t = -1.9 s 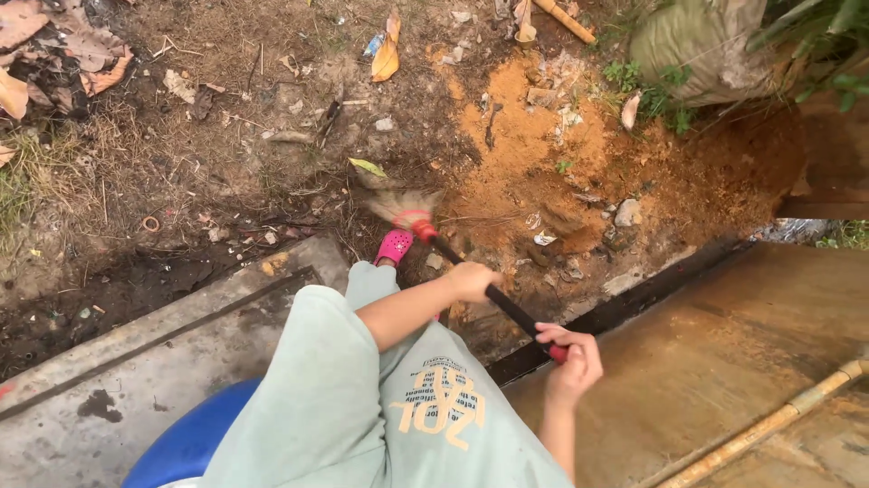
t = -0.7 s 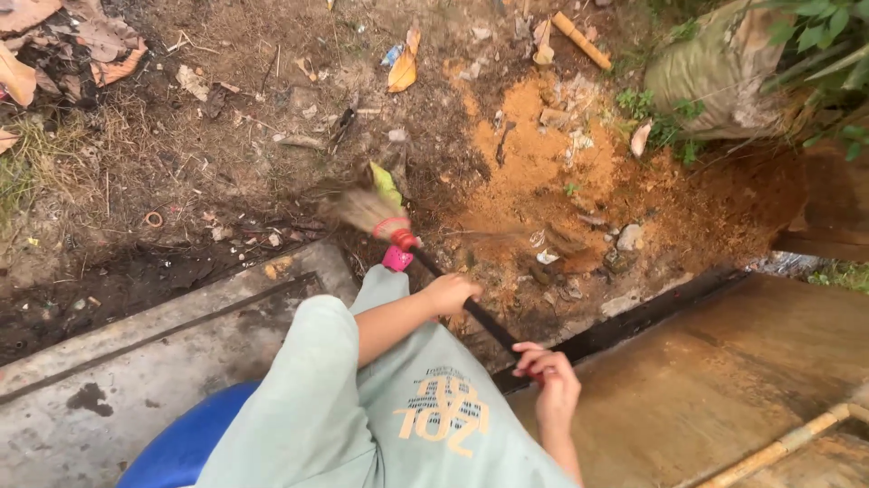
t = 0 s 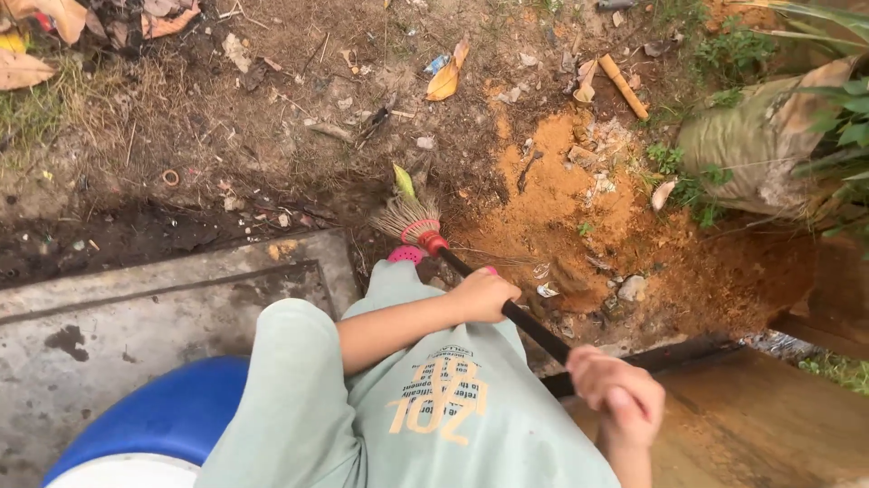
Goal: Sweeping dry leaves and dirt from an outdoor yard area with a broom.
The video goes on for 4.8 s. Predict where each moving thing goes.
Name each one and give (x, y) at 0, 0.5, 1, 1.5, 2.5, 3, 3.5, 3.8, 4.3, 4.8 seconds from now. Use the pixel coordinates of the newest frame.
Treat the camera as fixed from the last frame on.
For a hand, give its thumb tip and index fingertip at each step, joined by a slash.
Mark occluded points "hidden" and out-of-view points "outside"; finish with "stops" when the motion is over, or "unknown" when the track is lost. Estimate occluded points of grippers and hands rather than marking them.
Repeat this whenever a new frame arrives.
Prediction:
broom with black handle and red collar: (464, 270) (511, 256) (513, 281) (525, 283) (489, 256) (459, 184) (432, 175) (380, 196) (538, 200) (571, 144)
yellow-green leaf: (403, 179) (423, 202) (438, 225) (356, 17) stops
left hand: (503, 310)/(502, 307) (544, 269)/(544, 266) (552, 277)/(553, 269) (578, 273)/(579, 264) (543, 252)/(542, 235) (531, 191)/(532, 180) (510, 204)/(511, 187) (457, 205)/(464, 183) (607, 234)/(617, 210) (558, 180)/(566, 174)
right hand: (607, 388)/(594, 399) (621, 326)/(624, 337) (657, 332)/(669, 336) (748, 348)/(731, 353) (715, 332)/(702, 336) (744, 289)/(720, 299) (651, 235)/(629, 250) (539, 205)/(537, 220) (758, 334)/(752, 330) (725, 219)/(705, 224)

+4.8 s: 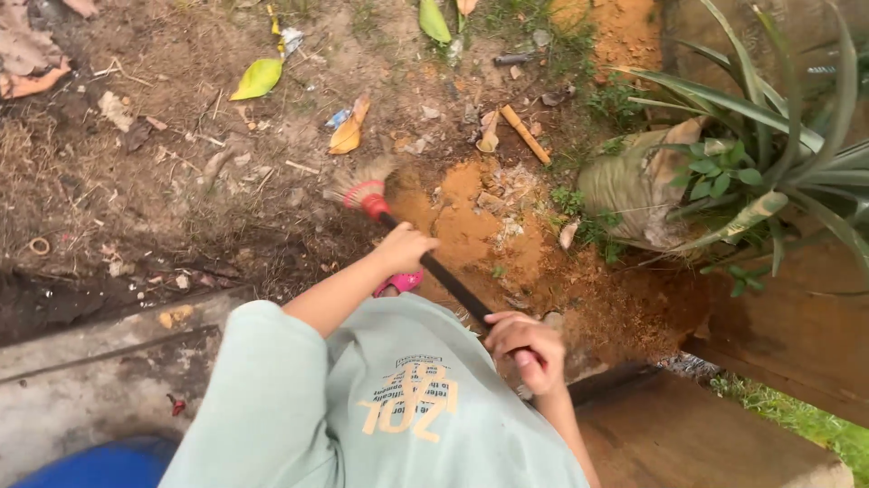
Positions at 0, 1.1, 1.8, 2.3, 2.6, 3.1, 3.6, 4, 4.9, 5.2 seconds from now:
broom with black handle and red collar: (414, 247) (643, 217) (571, 74) (584, 34) (628, 21) (685, 14) (672, 12) outside outside outside
tan and yellow dry leaf: (489, 131) (585, 52) outside outside outside (350, 33) stops
short bamboo stick: (525, 134) (525, 134) (525, 134) (525, 134) (525, 134) (525, 134) (525, 134) (525, 134) (525, 134) (556, 48)
left hand: (429, 265)/(435, 259) (641, 261)/(640, 259) (582, 138)/(583, 132) (581, 116)/(588, 106) (640, 119)/(657, 105) (683, 97)/(682, 90) (667, 93)/(668, 88) (779, 101)/(750, 98) (658, 75)/(643, 69) (609, 65)/(608, 58)
right hand: (522, 349)/(508, 351) (738, 305)/(716, 297) (685, 97)/(659, 111) (679, 55)/(659, 70) outside/(839, 76) (829, 23)/(810, 36) (801, 20)/(776, 39) outside outside (686, 3)/outside

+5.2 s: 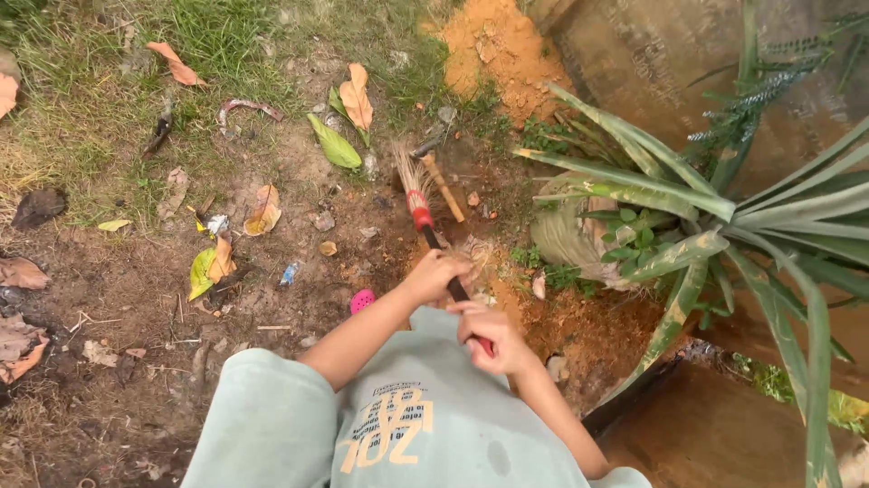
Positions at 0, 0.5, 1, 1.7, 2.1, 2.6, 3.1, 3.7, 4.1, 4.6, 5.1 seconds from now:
broom with black handle and red collar: (433, 243) (461, 203) (423, 236) (441, 161) (421, 179) (462, 182) (474, 163) (493, 199) (475, 220) (364, 218) (342, 210)
short bamboo stick: (443, 187) (420, 192) (404, 263) stops
broad green leaf: (334, 144) (334, 144) (325, 119) (300, 140) stops
left hand: (467, 285)/(464, 282) (485, 233)/(480, 233) (497, 263)/(472, 262) (494, 218)/(484, 210) (482, 239)/(478, 230) (482, 223)/(483, 216) (513, 220)/(505, 215) (523, 256)/(521, 253) (547, 289)/(543, 264) (450, 256)/(439, 251) (424, 237)/(420, 230)
right hand: (477, 336)/(469, 337) (509, 280)/(499, 279) (611, 330)/(600, 336) (512, 252)/(505, 240) (566, 272)/(545, 269) (454, 216)/(453, 216) (521, 224)/(513, 231) (539, 258)/(525, 263) (667, 355)/(663, 356) (572, 289)/(563, 303) (454, 236)/(456, 251)

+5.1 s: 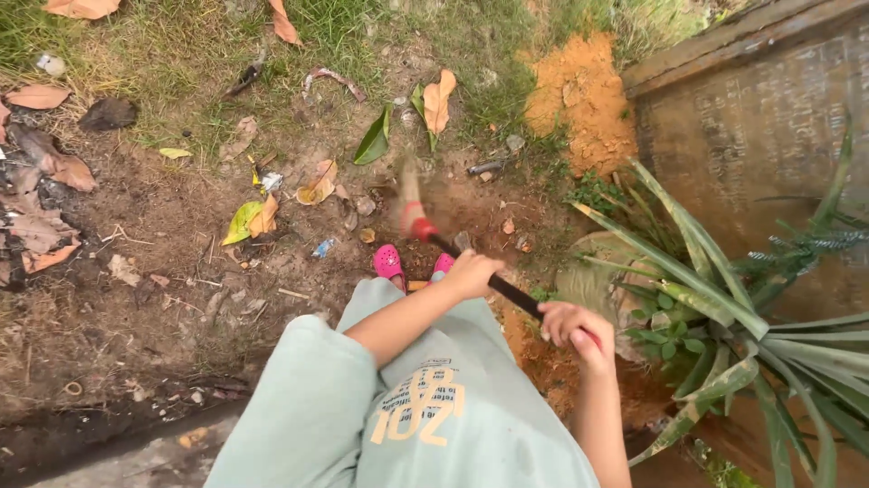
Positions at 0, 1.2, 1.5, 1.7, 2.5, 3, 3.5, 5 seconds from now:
broom with black handle and red collar: (452, 251) (494, 157) (468, 141) (582, 79) (540, 81) (483, 47) (281, 50) outside
broad green leaf: (373, 138) (373, 138) (372, 59) (225, 127) stops
large peach and yellow leaf: (437, 102) (452, 58) (27, 254) stops
left hand: (504, 287)/(503, 280) (530, 189)/(524, 184) (534, 162)/(524, 152) (641, 130)/(627, 115) (574, 117)/(572, 112) (564, 90)/(547, 76) (372, 89)/(369, 82) outside
right hand: (580, 331)/(572, 340) (587, 188)/(581, 198) (688, 128)/(673, 146) (820, 89)/(795, 103) (666, 71)/(656, 86) (736, 2)/(709, 34) outside/(455, 27) outside

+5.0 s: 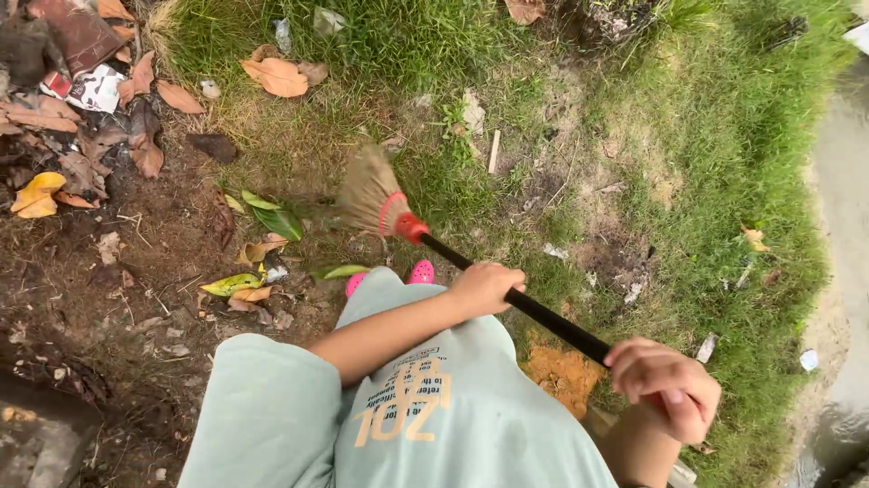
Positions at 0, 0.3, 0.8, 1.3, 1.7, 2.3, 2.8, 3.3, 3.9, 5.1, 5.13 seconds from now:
broom with black handle and red collar: (458, 259) (436, 235) (406, 227) (416, 231) (343, 216) (552, 120) outside outside outside outside outside
narrow reddish-orange leaf: hidden (372, 159) (325, 154) (325, 154) outside (115, 91) stops
broad brown dry leaf: (524, 9) (524, 9) (524, 9) (524, 9) (524, 9) (524, 9) (524, 9) outside outside outside outside
left hand: (512, 292)/(509, 288) (493, 269)/(486, 266) (467, 261)/(460, 258) (464, 273)/(456, 264) (420, 260)/(410, 247) (622, 184)/(598, 176) outside (496, 159)/(480, 135) (519, 135)/(504, 109) stops
right hand: (648, 380)/(627, 389) (565, 317)/(554, 324) (508, 284)/(499, 290) (448, 308)/(437, 316) (506, 307)/(483, 316) (802, 306)/(770, 302) outside outside outside outside outside

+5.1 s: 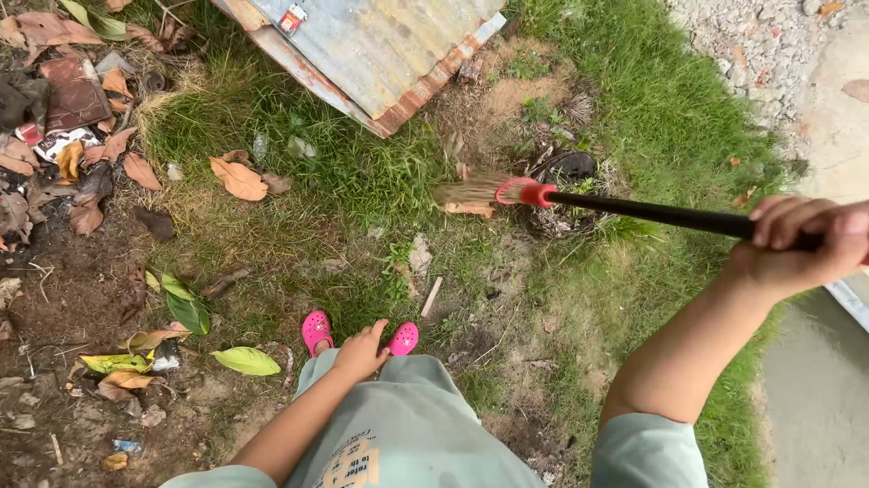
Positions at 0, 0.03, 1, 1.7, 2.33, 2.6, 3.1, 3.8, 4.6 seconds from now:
broom with black handle and red collar: (618, 206) (629, 201) (609, 153) (573, 208) (518, 377) (505, 427) (438, 358) (447, 366) (501, 373)
broad brown dry leaf: (468, 206) (471, 202) (464, 211) (464, 211) (409, 228) (429, 244) (407, 258) (373, 270) (327, 296)
thin brown dry leaf: (463, 172) (463, 167) (441, 252) stops
left hand: (391, 346)/(386, 316) (392, 344)/(388, 314) (395, 347)/(390, 316) (367, 342)/(368, 310) (410, 367)/(421, 323) outside/(551, 470) (483, 399)/(480, 394) (511, 396)/(490, 391) (548, 406)/(527, 397)
right hand: (846, 209)/(811, 230) (868, 220)/(823, 238) (790, 149)/(757, 171) (783, 256)/(737, 262) outside outside outside outside outside

